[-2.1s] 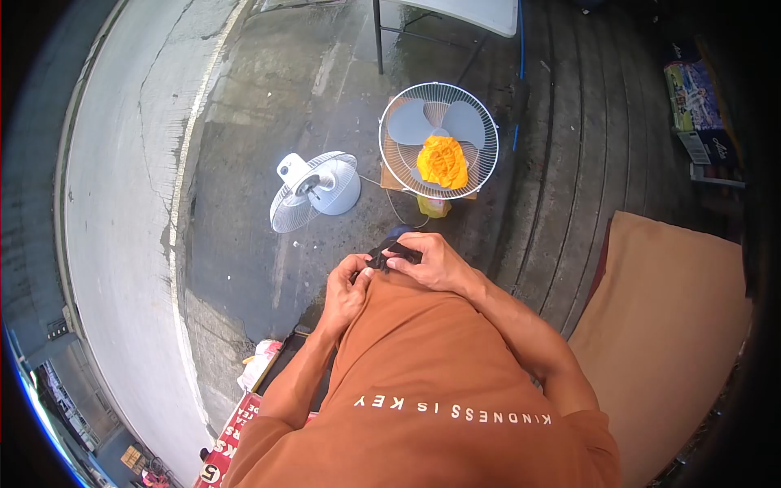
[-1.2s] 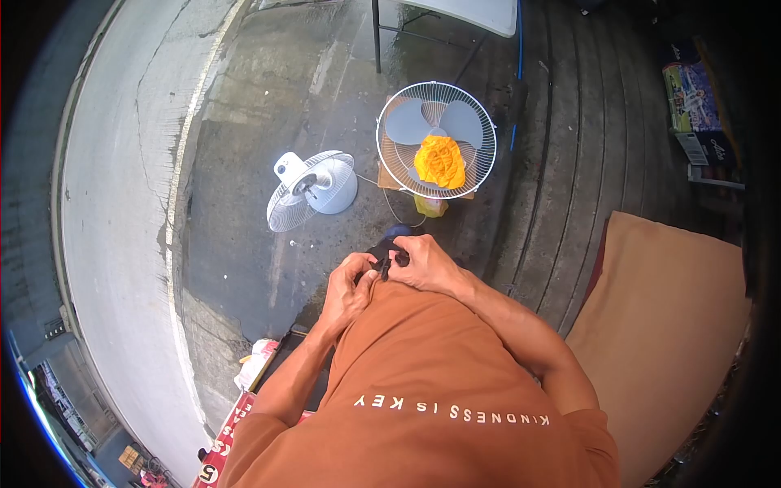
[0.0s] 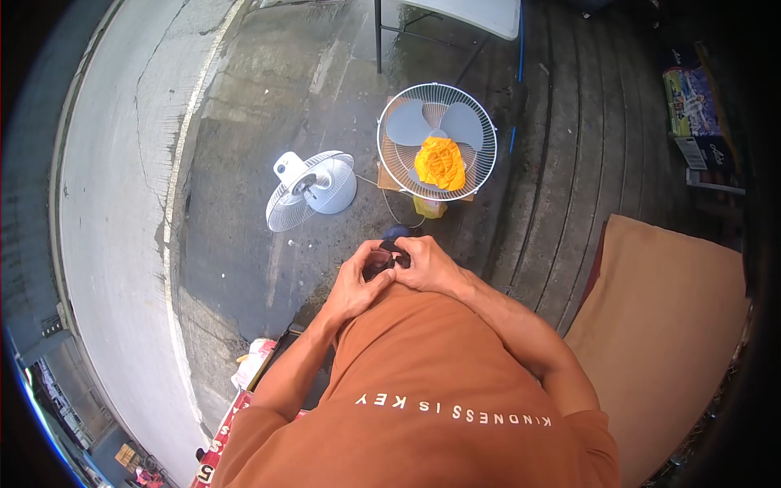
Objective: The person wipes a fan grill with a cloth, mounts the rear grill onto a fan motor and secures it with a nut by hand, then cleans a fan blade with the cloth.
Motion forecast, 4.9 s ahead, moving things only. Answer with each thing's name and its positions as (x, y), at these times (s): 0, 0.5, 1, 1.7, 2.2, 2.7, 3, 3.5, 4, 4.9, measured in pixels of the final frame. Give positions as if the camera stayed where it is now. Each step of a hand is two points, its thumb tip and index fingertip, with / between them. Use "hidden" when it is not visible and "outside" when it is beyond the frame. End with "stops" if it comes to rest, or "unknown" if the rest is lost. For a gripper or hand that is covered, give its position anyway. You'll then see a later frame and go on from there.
left hand: (391, 271)/(388, 253) (384, 261)/(391, 255) (385, 264)/(389, 263) (367, 281)/(374, 278) (374, 276)/(374, 276) stops
right hand: (394, 268)/(402, 257) (391, 268)/(398, 258) (391, 266)/(400, 255) (392, 270)/(401, 263) (395, 270)/(402, 262) (394, 269)/(400, 260) (396, 276)/(382, 251) (385, 288)/(374, 270) (383, 287)/(375, 271) (386, 282)/(381, 265)

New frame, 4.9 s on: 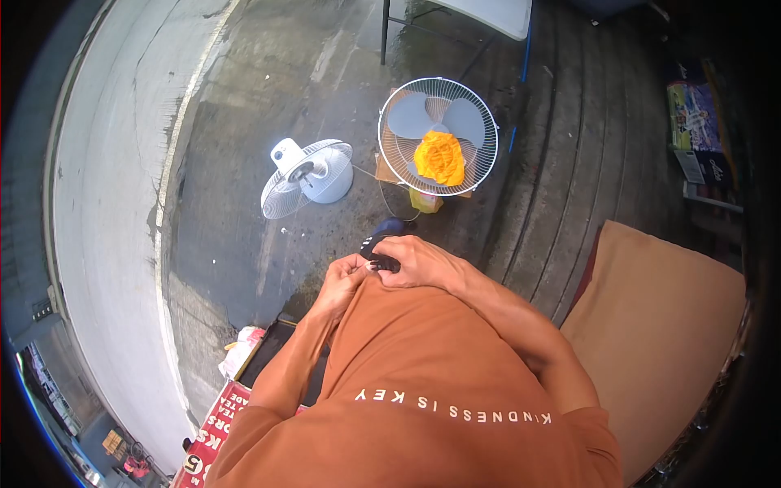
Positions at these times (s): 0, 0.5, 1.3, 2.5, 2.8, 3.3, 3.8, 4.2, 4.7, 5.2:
left hand: (371, 263)/(371, 270) (373, 263)/(372, 268) (375, 261)/(365, 270) (361, 278)/(356, 278) (360, 264)/(356, 266) (363, 275)/(361, 280) (366, 276)/(366, 280) (376, 271)/(378, 273) (370, 280)/(369, 276) (388, 276)/(388, 265)
right hand: (384, 274)/(379, 257) (388, 270)/(388, 259) (390, 270)/(385, 254) (383, 280)/(382, 263) (381, 276)/(378, 261) (384, 281)/(383, 264) (390, 280)/(387, 263) (393, 281)/(393, 260) (395, 270)/(391, 260) (404, 274)/(399, 268)

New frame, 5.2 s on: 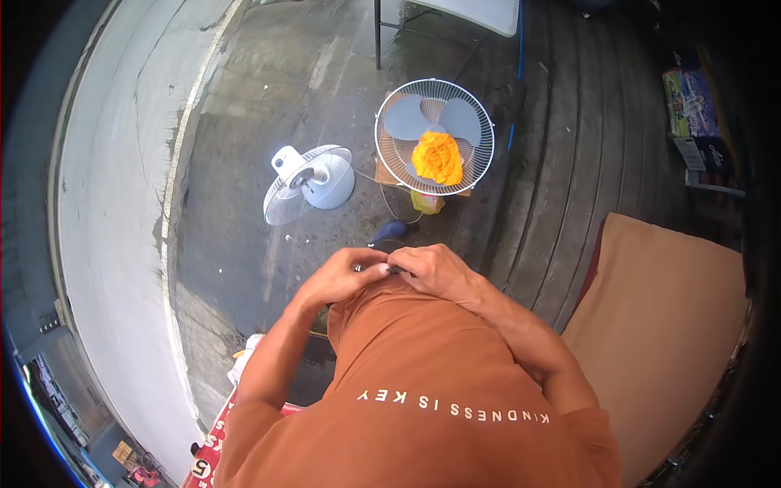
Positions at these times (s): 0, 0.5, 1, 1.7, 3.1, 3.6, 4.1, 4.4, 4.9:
left hand: (386, 271)/(386, 261) (393, 269)/(393, 263) (383, 275)/(385, 266) (388, 283)/(391, 268) (370, 308)/(371, 299) (402, 277)/(384, 264) (371, 285)/(360, 290) (366, 295)/(357, 303) (377, 335)/(376, 344)
right hand: (402, 269)/(397, 263) (418, 254)/(404, 242) (406, 275)/(392, 247) (400, 267)/(395, 259) (454, 290)/(452, 266) (478, 271)/(472, 274) (489, 338)/(487, 334) (510, 332)/(506, 333) (516, 347)/(506, 349)

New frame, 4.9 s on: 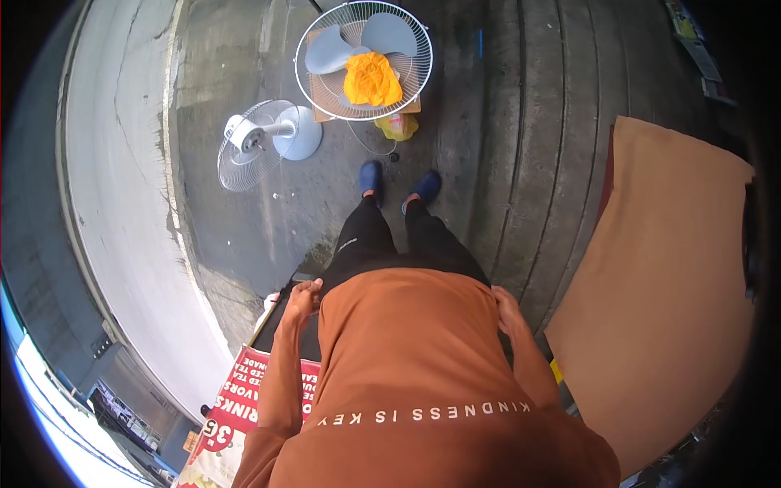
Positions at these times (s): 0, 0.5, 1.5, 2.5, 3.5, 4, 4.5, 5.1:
small black fan nut: (394, 157) (394, 157) (394, 157) (392, 173) (399, 173) (360, 165) (352, 180) hidden
left hand: (318, 280)/(324, 289) (327, 324)/(335, 321) (330, 328)/(351, 334) (351, 200)/(350, 196) (339, 204)/(338, 202) (262, 161)/(262, 177) (246, 173)/(245, 179) (368, 92)/(376, 82)
right hand: (492, 284)/(488, 285) (501, 314)/(499, 314) (472, 343)/(472, 339) (390, 175)/(394, 171) (394, 172)/(405, 174) (366, 160)/(367, 161) (343, 178)/(359, 175) (403, 275)/(411, 279)

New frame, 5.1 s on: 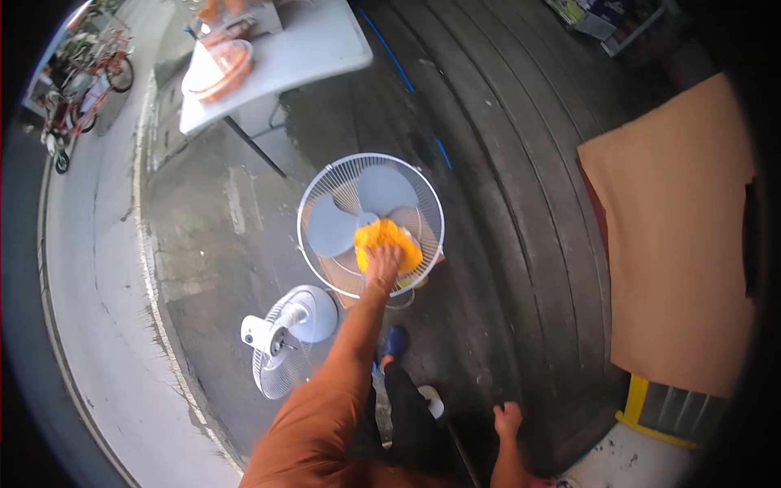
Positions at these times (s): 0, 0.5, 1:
yellow cloth: (388, 245) (397, 306) (246, 459)
left hand: (393, 260)/(395, 246) (387, 316)/(396, 318) (213, 479)/(228, 457)
right hand: (495, 408)/(503, 406) (477, 358)/(489, 340) outside

